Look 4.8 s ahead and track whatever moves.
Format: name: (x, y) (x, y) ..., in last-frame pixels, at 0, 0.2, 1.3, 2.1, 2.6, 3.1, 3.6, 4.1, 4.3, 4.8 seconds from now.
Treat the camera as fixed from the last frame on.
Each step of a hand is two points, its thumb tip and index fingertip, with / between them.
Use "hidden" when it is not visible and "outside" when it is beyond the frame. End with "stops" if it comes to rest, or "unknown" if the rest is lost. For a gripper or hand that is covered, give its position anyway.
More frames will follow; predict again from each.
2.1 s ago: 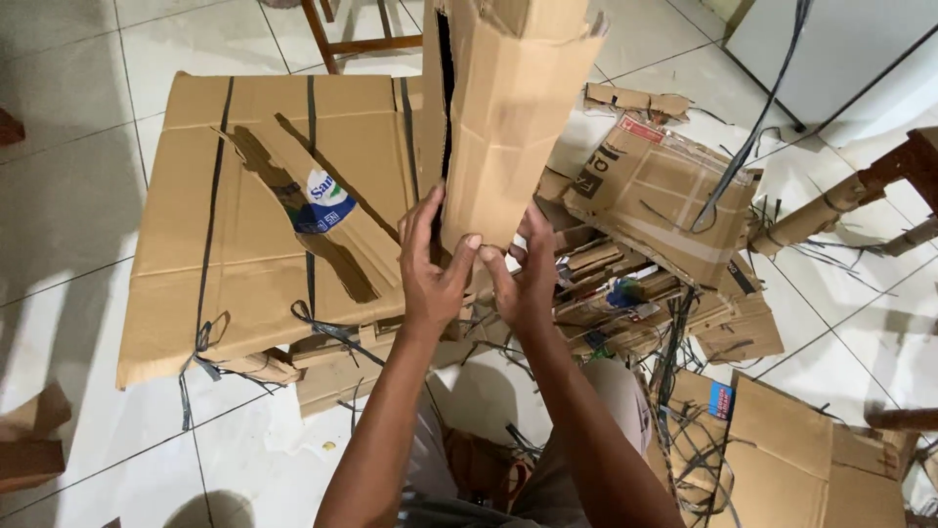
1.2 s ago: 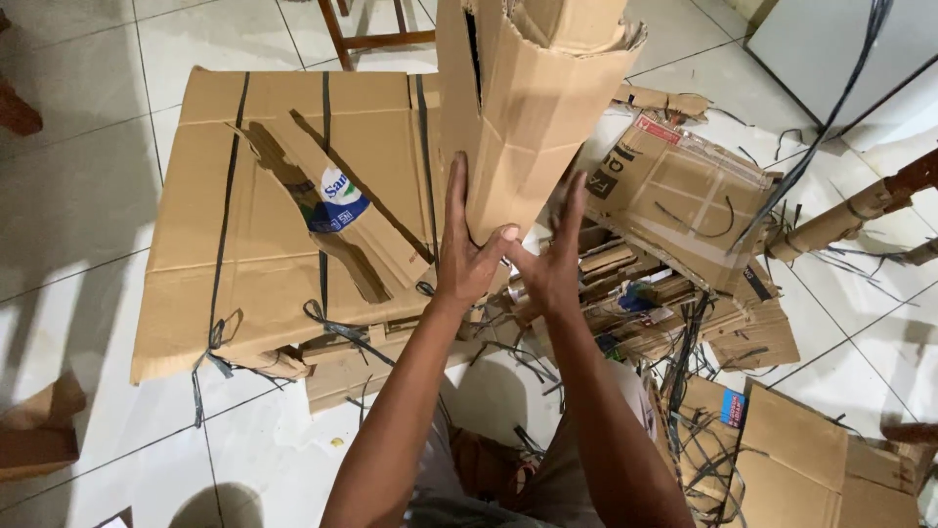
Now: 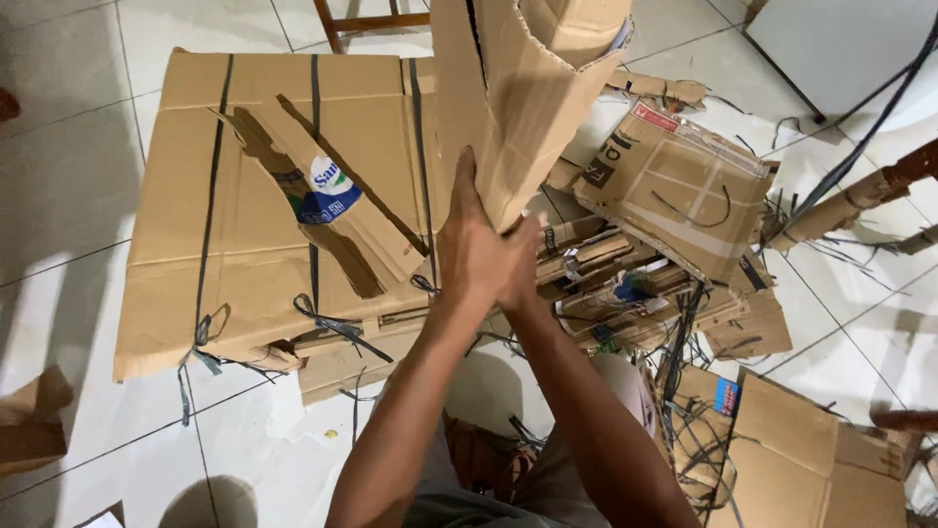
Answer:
large folded brown cardboard wrap: (513, 100) (511, 83) (455, 143) (446, 179) stops
length of black plastic twine: hidden hidden hidden hidden hidden hidden hidden hidden (670, 372) (621, 409)
white and red printed carton piece: hidden hidden hidden hidden (669, 395) (661, 390) (629, 405) (633, 392) stops
left hand: (530, 212)/(466, 146) (517, 203)/(465, 135) (501, 241)/(440, 189) (610, 364)/(601, 334) (610, 436)/(616, 418) (574, 461)/(580, 449) (567, 457)/(571, 445) (549, 453)/(555, 442) (561, 451)/(567, 441) (622, 420)/(622, 421)
right hand: (488, 232)/(503, 222) (476, 243)/(493, 232) (477, 316)/(502, 269) (572, 347)/(589, 325) (646, 410)/(654, 396) (653, 405)/(656, 427) (634, 423)/(642, 442) (656, 404)/(670, 412) (684, 395)/(687, 384) (617, 432)/(619, 423)

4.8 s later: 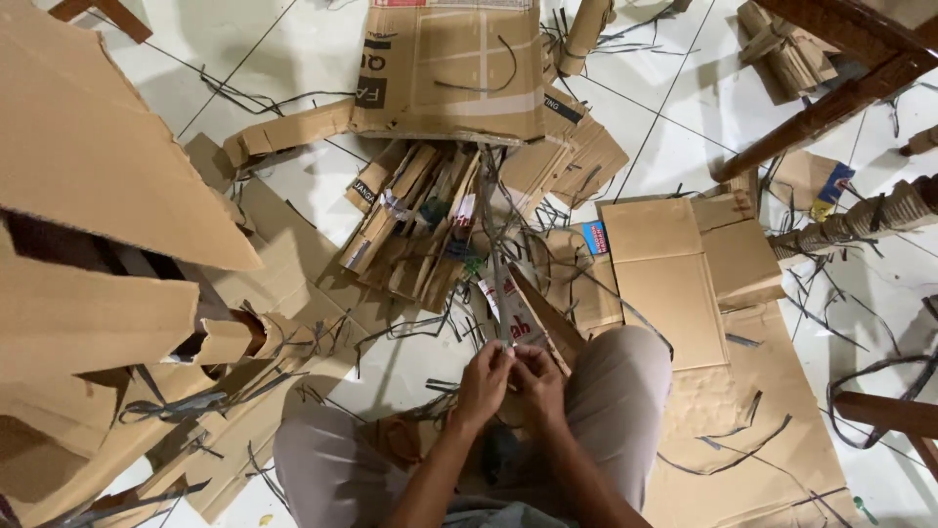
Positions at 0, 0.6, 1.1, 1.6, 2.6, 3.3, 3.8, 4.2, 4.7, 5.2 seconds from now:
length of black plastic twine: (507, 340) (494, 344) (500, 393) (414, 394) (443, 438) (435, 464) (403, 520) outside outside (371, 461)
red-handled scissors: (396, 436) (396, 436) (396, 436) (472, 428) (458, 463) (438, 500) hidden hidden hidden hidden
left hand: (510, 354)/(513, 351) (497, 412)/(500, 412) (464, 420)/(469, 413) (381, 392)/(413, 396) (433, 506)/(426, 483) outside/(439, 510) outside/(416, 511) outside/(355, 508) outside outside
right hand: (514, 363)/(514, 352) (500, 338)/(479, 336) (511, 320)/(497, 322) (459, 482)/(446, 464) (455, 439)/(430, 434) (439, 445)/(409, 450) outside/(426, 519) outside/(440, 526) outside (521, 408)/(501, 413)

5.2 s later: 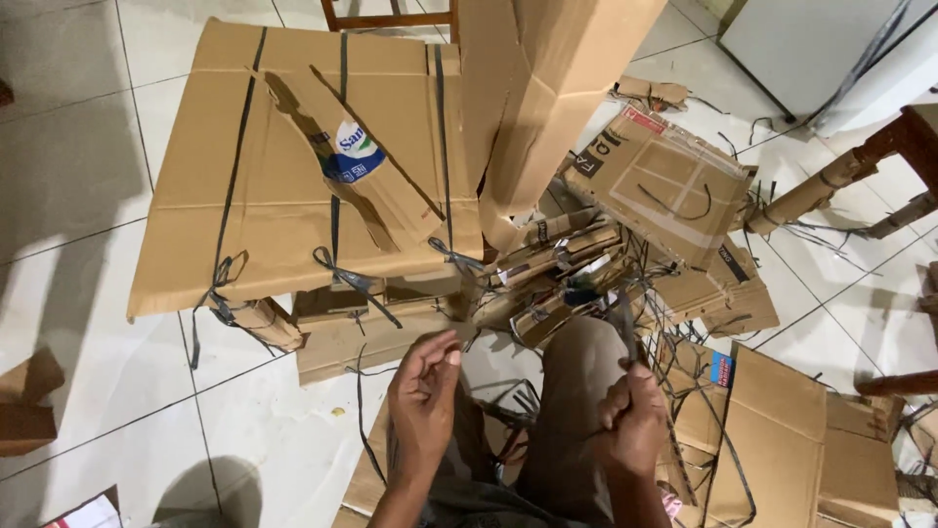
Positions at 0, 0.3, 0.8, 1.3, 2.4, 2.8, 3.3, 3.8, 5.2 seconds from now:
length of black plastic twine: (535, 330) (554, 350) (635, 347) hidden hidden hidden hidden outside outside
left hand: (458, 358)/(453, 335) (532, 356)/(531, 331) (593, 371)/(596, 354) unknown
right hand: (640, 369)/(620, 367) (597, 366)/(586, 362) (708, 372)/(679, 352) unknown

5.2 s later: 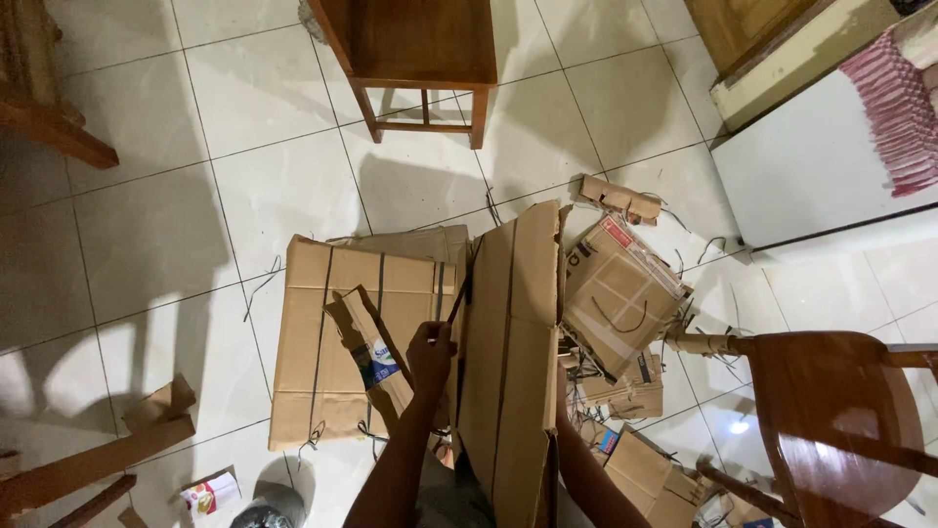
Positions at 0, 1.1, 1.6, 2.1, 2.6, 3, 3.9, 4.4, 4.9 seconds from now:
length of black plastic twine: (462, 290) (460, 312) (444, 365) (456, 422) (456, 430) (462, 457) (459, 463) (458, 477) (467, 484)
left hand: (449, 325)/(448, 329) (448, 343)/(448, 346) (428, 410)/(428, 408) (452, 473)/(458, 468) (460, 484)/(462, 474) (456, 454)/(459, 459) (456, 463)/(457, 460) (460, 472)/(460, 468) (463, 455)/(457, 457)
right hand: (561, 334)/(552, 339) (539, 418)/(547, 404) (537, 431)/(544, 414) (524, 440)/(516, 428) (509, 466)/(499, 443) (484, 489)/(476, 473) (454, 504)/(458, 484) (447, 510)/(453, 494) outside

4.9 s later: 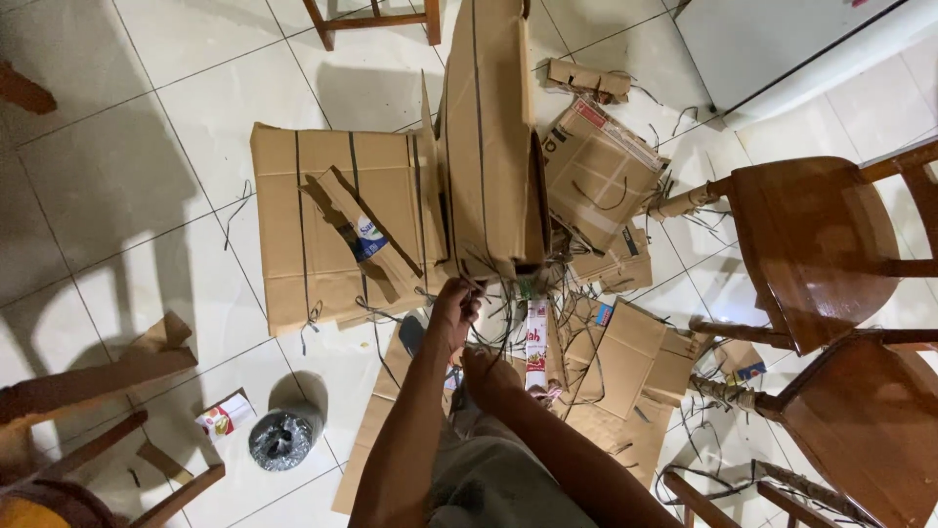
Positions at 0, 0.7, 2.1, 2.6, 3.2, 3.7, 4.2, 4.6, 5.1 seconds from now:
length of black plastic twine: (478, 308) (468, 334) (486, 305) (486, 319) (488, 307) (481, 308) (485, 307) (481, 336) (482, 315)
left hand: (469, 279)/(463, 284) (461, 283)/(461, 283) (484, 298)/(485, 296) (472, 327)/(470, 325) (470, 318)/(486, 303) (474, 328)/(486, 310) (472, 326)/(457, 330) (379, 374)/(395, 383) (452, 326)/(430, 320)
right hand: (472, 372)/(473, 366) (491, 411)/(492, 405) (490, 319)/(487, 309) (490, 315)/(487, 312) (492, 316)/(488, 316) (492, 312)/(488, 310) (491, 315)/(490, 316) stops

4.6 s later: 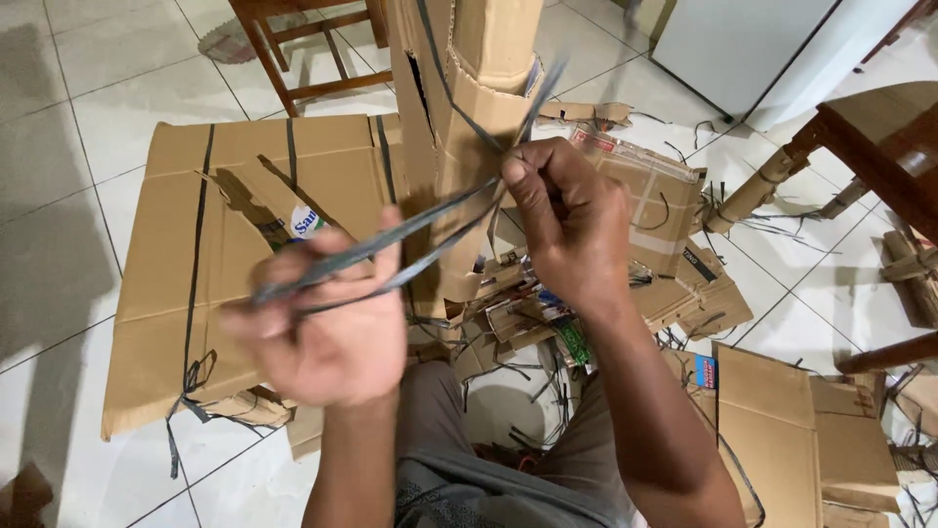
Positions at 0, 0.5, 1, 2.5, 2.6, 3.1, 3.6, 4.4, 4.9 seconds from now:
length of black plastic twine: (491, 179) (488, 171) (494, 152) (511, 119) (510, 122) (489, 142) (489, 132) (497, 132) (491, 126)
left hand: (227, 313)/(271, 334) (432, 233)/(371, 195) (480, 146)/(470, 178) (439, 93)/(458, 120) (457, 83)/(471, 123) (420, 96)/(418, 157) (379, 191)/(399, 211) (482, 133)/(478, 128) (484, 127)/(473, 134)
right hand: (509, 164)/(508, 180) (503, 176)/(500, 186) (510, 159)/(514, 157) (631, 63)/(621, 111) (619, 44)/(623, 107) (608, 46)/(623, 93) (541, 126)/(566, 126) (547, 138)/(548, 118) (516, 199)/(538, 125)

